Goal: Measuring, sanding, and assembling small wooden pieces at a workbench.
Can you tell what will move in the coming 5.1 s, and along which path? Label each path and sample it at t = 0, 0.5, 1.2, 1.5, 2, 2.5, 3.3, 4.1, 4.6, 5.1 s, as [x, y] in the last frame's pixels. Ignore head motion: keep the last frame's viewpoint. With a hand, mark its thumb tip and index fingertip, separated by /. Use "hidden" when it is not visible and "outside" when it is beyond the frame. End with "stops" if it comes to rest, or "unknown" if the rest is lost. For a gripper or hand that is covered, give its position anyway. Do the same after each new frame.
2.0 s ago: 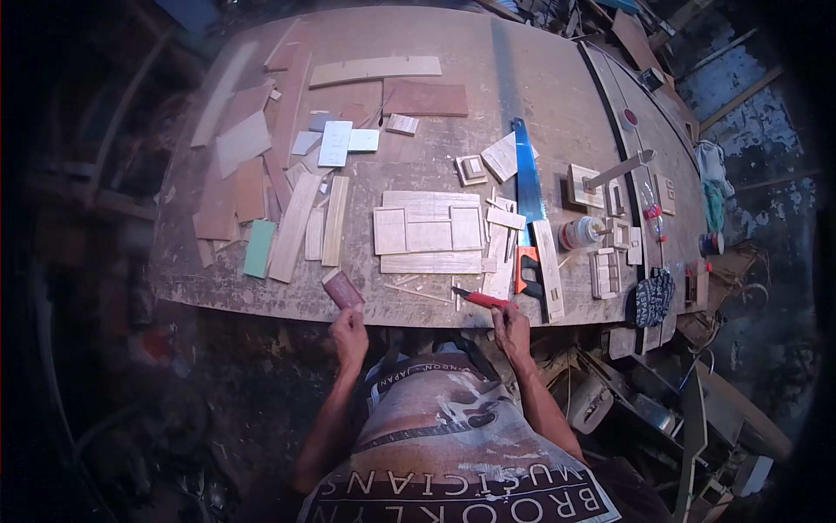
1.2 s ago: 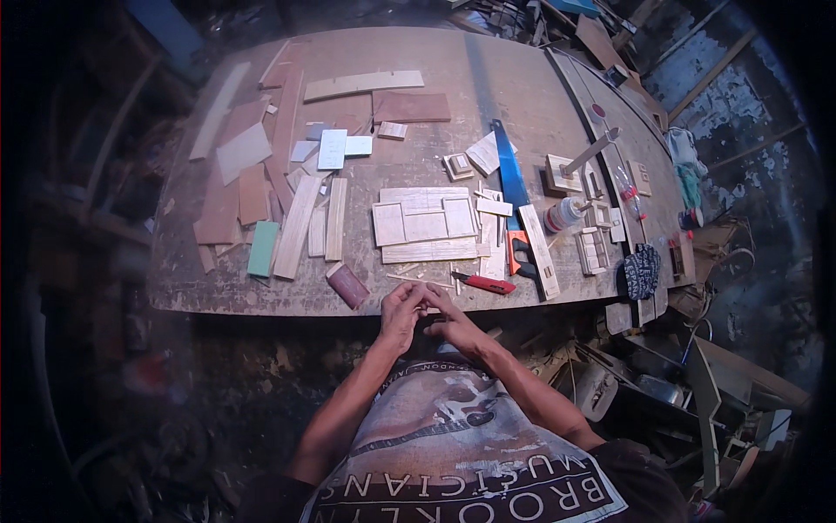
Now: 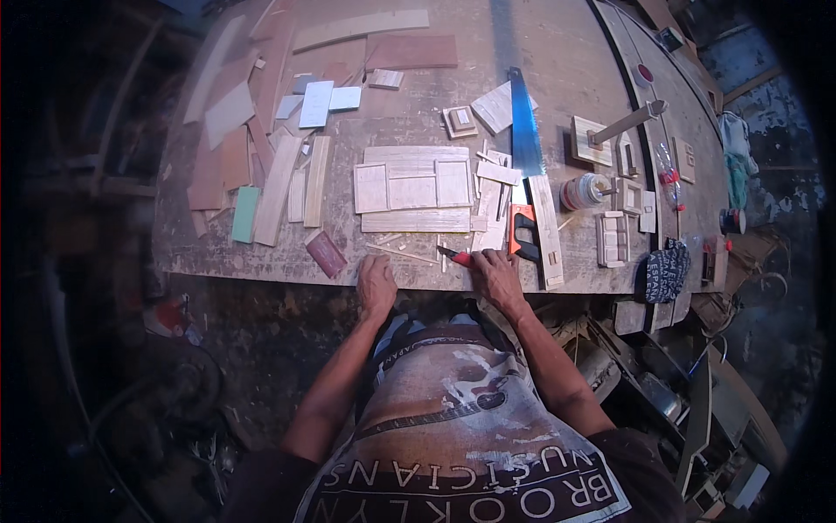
red utility knife: [462, 259] [491, 244] [491, 253] stops
short thin wooden strip: hidden hidden hidden [434, 270] [427, 248] [412, 251] [413, 196] [410, 193] [407, 219] [424, 252]
left hand: [388, 265]/[387, 257] [399, 266]/[401, 259] [440, 270]/[434, 269] [431, 268]/[428, 272] [423, 260]/[427, 260] [416, 244]/[415, 244] [356, 273]/[356, 271] [349, 268]/[350, 267] [406, 217]/[408, 212] [420, 254]/[427, 255]
right hand: [476, 273]/[476, 256] [489, 264]/[501, 247] [505, 261]/[511, 252] [488, 255]/[488, 246] [429, 272]/[422, 230] [417, 267]/[408, 229] [419, 218]/[417, 169] [415, 216]/[412, 170] [412, 232]/[423, 173] [426, 240]/[425, 237]

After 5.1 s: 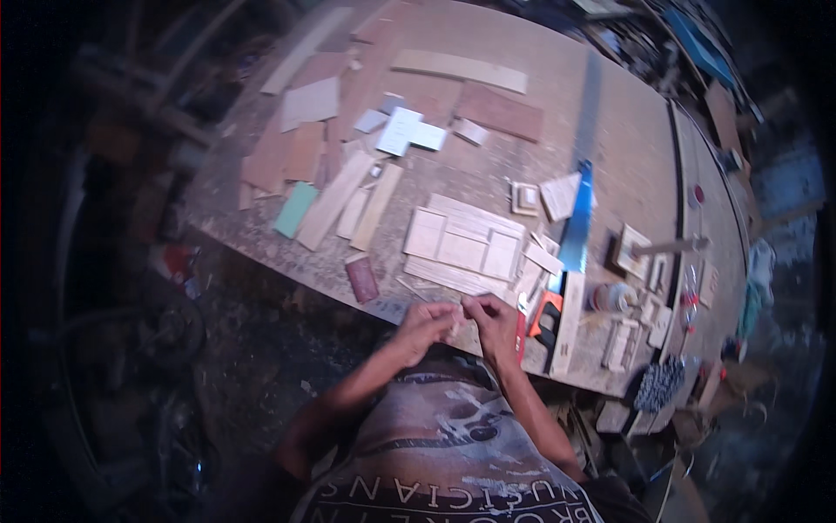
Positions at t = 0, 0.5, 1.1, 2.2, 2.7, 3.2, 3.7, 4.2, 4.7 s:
short thin wooden strip: [461, 312] [381, 281] hidden [368, 296] [373, 281] [378, 294] [377, 288] [374, 285] [388, 301]
left hand: [458, 314]/[463, 317] [367, 293]/[364, 283] [363, 291]/[367, 265] [358, 286]/[365, 287] [360, 283]/[365, 270] [349, 272]/[367, 269] [350, 274]/[366, 270] [347, 274]/[363, 270] [385, 297]/[394, 289]
right hand: [466, 302]/[465, 299] [386, 288]/[385, 286] [366, 279]/[369, 273] [370, 303]/[368, 295] [377, 302]/[377, 281] [382, 312]/[381, 293] [380, 307]/[382, 283] [377, 311]/[379, 290] [388, 317]/[388, 313]

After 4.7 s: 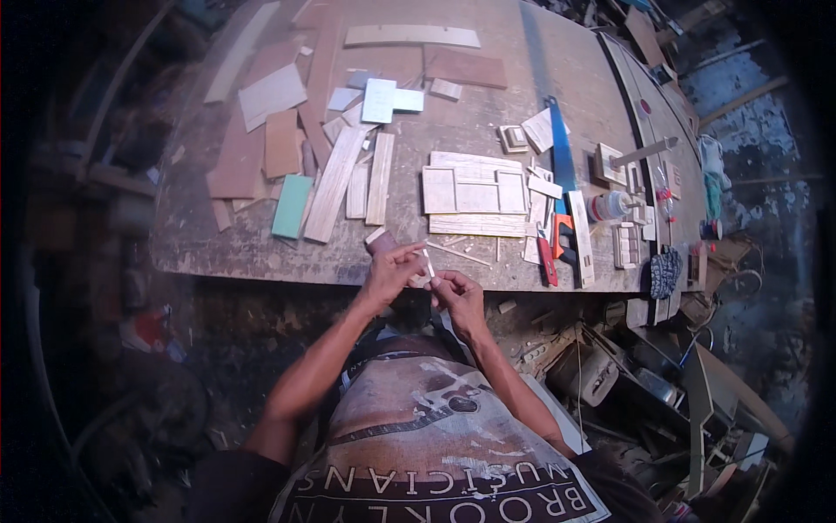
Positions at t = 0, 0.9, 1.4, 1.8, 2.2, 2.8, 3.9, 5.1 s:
short thin wooden strip: [427, 264] [485, 224] [476, 201] [475, 200] [475, 200] [476, 202] [477, 207] [476, 196]
left hand: [423, 261]/[426, 252] [479, 214]/[477, 209] [456, 195]/[461, 180] [454, 208]/[470, 199] [454, 209]/[471, 200] [461, 209]/[471, 199] [467, 215]/[474, 211] [447, 200]/[442, 200]
right hand: [436, 279]/[430, 276] [482, 239]/[483, 239] [472, 218]/[474, 221] [470, 217]/[472, 220] [472, 221]/[478, 218] [472, 221]/[474, 220] [472, 220]/[475, 218] [551, 236]/[550, 237]

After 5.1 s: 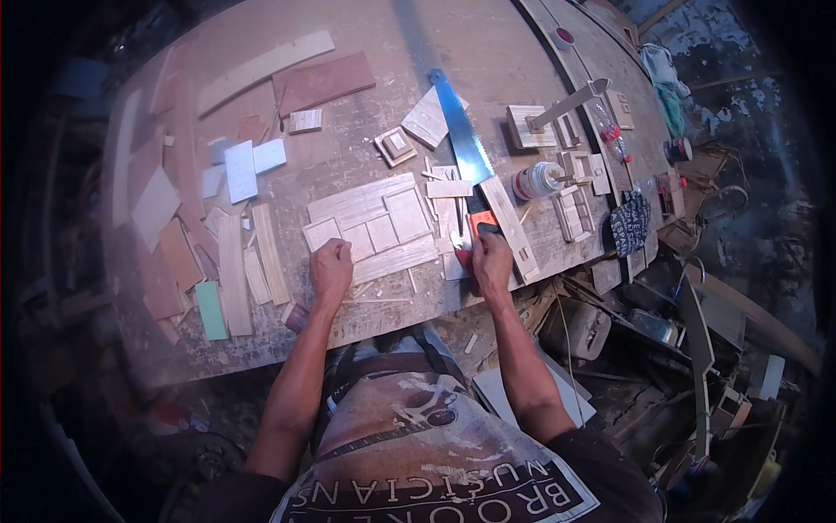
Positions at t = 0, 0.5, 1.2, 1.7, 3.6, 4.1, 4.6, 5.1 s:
black pencil: [460, 217] [464, 206] [508, 227] [416, 208] [433, 223] [430, 232] [422, 236] [415, 238]
left hand: [349, 244]/[345, 244] [340, 277]/[337, 278] [382, 257]/[372, 249] [364, 241]/[364, 238] [371, 239]/[325, 214] unknown
right hand: [479, 240]/[479, 239] [466, 211]/[470, 214] [505, 230]/[499, 232] [413, 232]/[407, 224] [427, 222]/[417, 207] [420, 229]/[416, 229] [408, 234]/[407, 238] [401, 237]/[401, 241]

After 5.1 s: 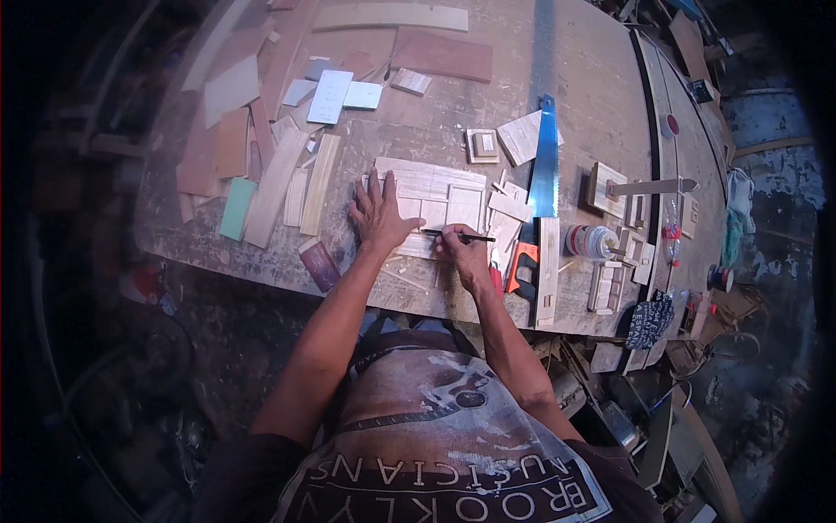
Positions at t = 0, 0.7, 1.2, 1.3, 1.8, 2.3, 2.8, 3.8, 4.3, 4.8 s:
red utility knife: [496, 278] [496, 278] [496, 278] [496, 278] [496, 278] [515, 326] [377, 384] [366, 368] [366, 371] [368, 360]
short thin wooden strip: [421, 214] [421, 214] [421, 214] [420, 216] [433, 226] [395, 294] stops
black pencil: [458, 235] [463, 233] [499, 263] [503, 276] [514, 249] stops
right hand: [445, 228]/[443, 232] [448, 226]/[446, 230] [483, 256]/[479, 261] [479, 280]/[480, 287] [501, 260]/[513, 266] [493, 291]/[499, 285] [400, 332]/[403, 321] [391, 320]/[397, 324] stops

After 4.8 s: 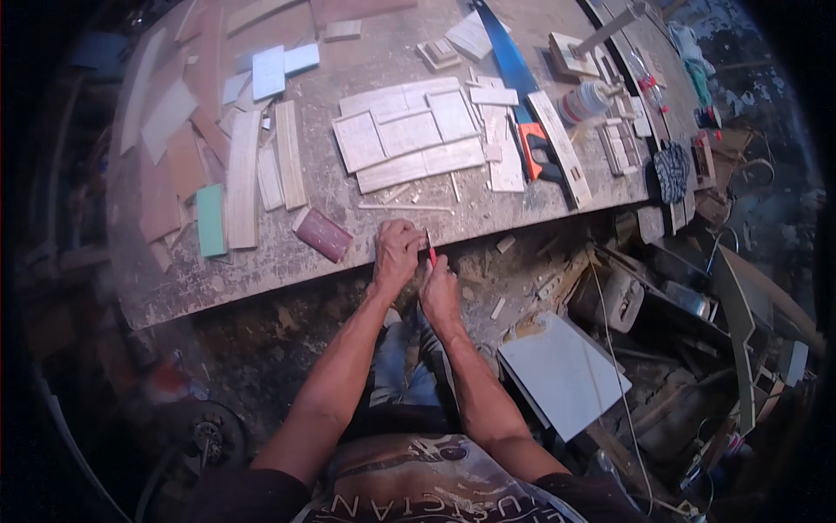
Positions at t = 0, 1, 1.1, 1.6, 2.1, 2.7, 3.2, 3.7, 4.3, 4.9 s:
red utility knife: [432, 256] [432, 248] [430, 253] [435, 258] [436, 257] [450, 259] [440, 258] [438, 262] [439, 261] [436, 255]

